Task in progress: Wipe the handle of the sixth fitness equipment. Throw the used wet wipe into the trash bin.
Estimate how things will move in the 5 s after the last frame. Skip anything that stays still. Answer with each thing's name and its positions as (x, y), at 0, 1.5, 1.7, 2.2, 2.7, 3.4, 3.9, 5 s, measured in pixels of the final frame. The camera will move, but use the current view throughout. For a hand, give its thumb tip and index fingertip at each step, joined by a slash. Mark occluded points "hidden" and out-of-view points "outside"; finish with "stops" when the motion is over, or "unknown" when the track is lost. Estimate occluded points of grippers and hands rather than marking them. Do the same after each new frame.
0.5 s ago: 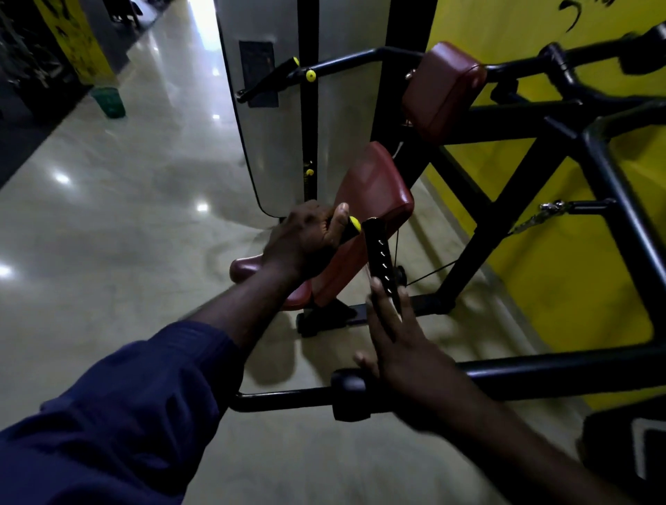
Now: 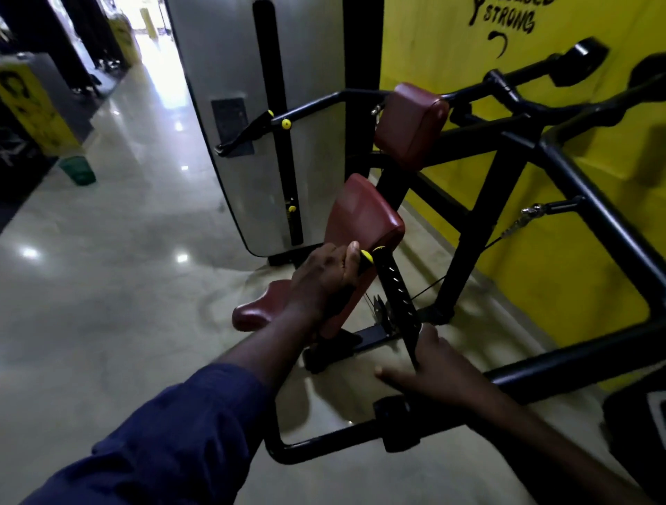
white wet wipe: hidden hidden hidden hidden (383, 316) (266, 336) outside outside
left hand: (354, 244)/(354, 268) (349, 245)/(351, 273) (351, 245)/(345, 274) (348, 246)/(354, 271) (348, 245)/(353, 277) (220, 294)/(220, 283) outside outside
right hand: (373, 357)/(411, 324) (376, 276)/(381, 278) (413, 353)/(406, 350) (364, 246)/(367, 267) (383, 284)/(383, 323) (251, 330)/(269, 312) outside outside

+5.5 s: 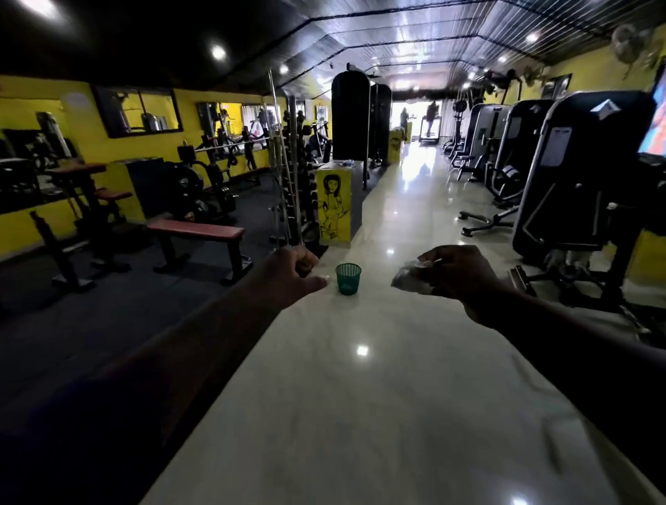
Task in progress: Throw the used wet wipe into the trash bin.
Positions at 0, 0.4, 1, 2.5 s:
white wet wipe: (412, 278) (368, 207) (373, 187) (351, 239)
left hand: (327, 279)/(316, 264) (320, 207)/(315, 202) (344, 187)/(340, 186) (341, 233)/(338, 236)
right hand: (410, 272)/(417, 269) (371, 206)/(371, 202) (375, 184)/(376, 185) (351, 239)/(352, 238)

